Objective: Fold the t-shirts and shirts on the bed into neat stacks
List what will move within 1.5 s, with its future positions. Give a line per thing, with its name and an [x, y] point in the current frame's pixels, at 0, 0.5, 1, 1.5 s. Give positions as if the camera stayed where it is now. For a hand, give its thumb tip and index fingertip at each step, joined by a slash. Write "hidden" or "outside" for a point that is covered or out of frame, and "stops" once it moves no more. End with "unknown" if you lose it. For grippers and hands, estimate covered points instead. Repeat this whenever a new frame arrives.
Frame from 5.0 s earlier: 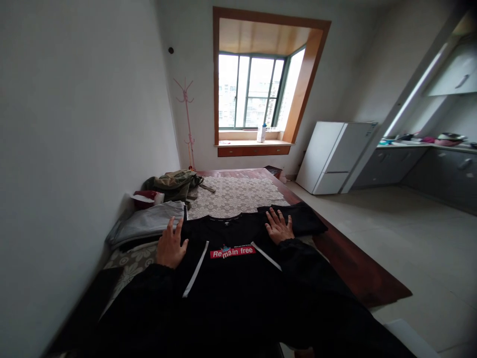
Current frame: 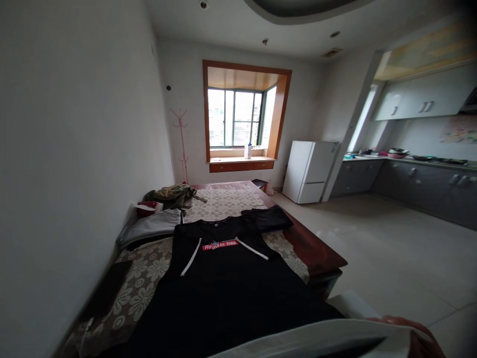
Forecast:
black printed t-shirt: hidden hidden [219, 267] [217, 253]

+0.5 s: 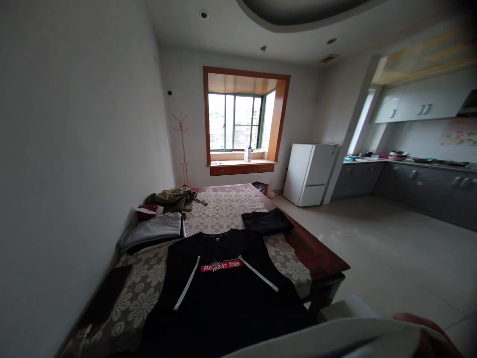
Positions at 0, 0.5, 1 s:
black printed t-shirt: hidden [219, 272] [217, 258]

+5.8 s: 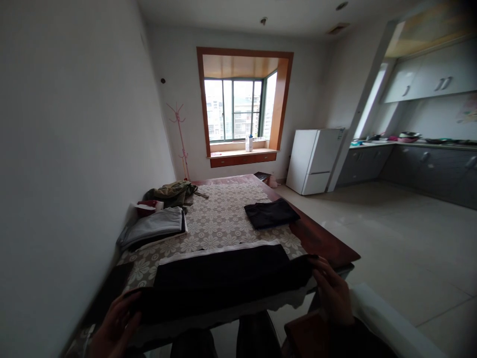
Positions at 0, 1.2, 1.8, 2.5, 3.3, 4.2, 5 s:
black printed t-shirt: [222, 282] [222, 272] stops
left hand: [142, 305]/[141, 288] [165, 265]/[164, 254] [165, 256]/[166, 257] [201, 263]/[204, 251] [220, 272]/[222, 255] stops
right hand: [313, 272]/[308, 263] [279, 252]/[273, 242] [276, 242]/[273, 241] [245, 253]/[239, 243] [224, 266]/[226, 250] stops

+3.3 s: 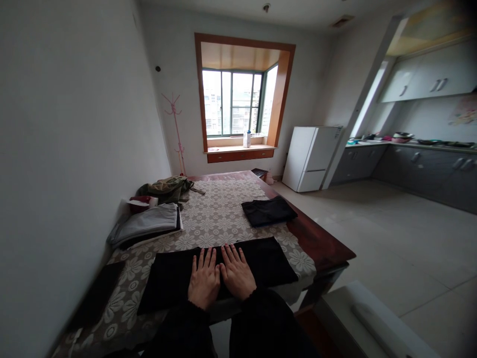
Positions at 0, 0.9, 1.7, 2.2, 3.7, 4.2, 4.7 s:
left hand: [215, 271]/[218, 253] [216, 267]/[218, 250] [217, 268]/[219, 250] [217, 268]/[219, 251] [188, 266]/[186, 252] [176, 271]/[174, 255] [171, 274]/[169, 258]
right hand: [220, 265]/[221, 248] [221, 265]/[223, 249] [222, 266]/[221, 250] [222, 267]/[222, 250] [252, 256]/[253, 242] [264, 256]/[262, 242] [264, 256]/[263, 242]

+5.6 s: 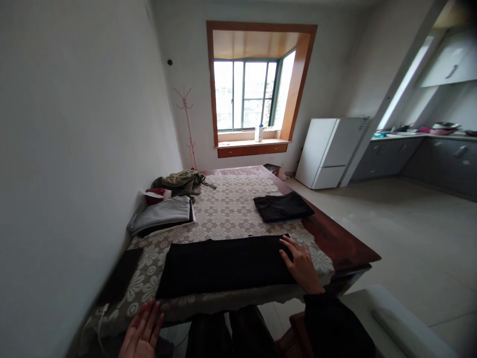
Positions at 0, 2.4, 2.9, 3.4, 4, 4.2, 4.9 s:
black printed t-shirt: [227, 265] hidden [239, 268] [238, 268] [247, 268] stops
left hand: [137, 321]/[144, 304] [217, 289]/[224, 273] [247, 341]/[251, 354] [247, 337]/[251, 346] [254, 324]/[253, 339] [252, 321]/[251, 339] [252, 317]/[253, 333]

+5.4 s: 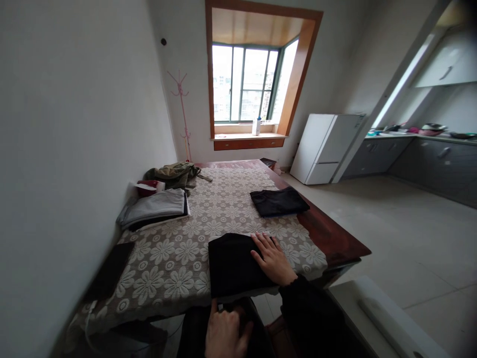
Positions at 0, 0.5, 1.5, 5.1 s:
left hand: [247, 323]/[244, 321] [243, 324]/[244, 330] [217, 286]/[219, 310] unknown
right hand: [253, 251]/[250, 235] [253, 252]/[251, 236] [232, 291]/[221, 269] unknown

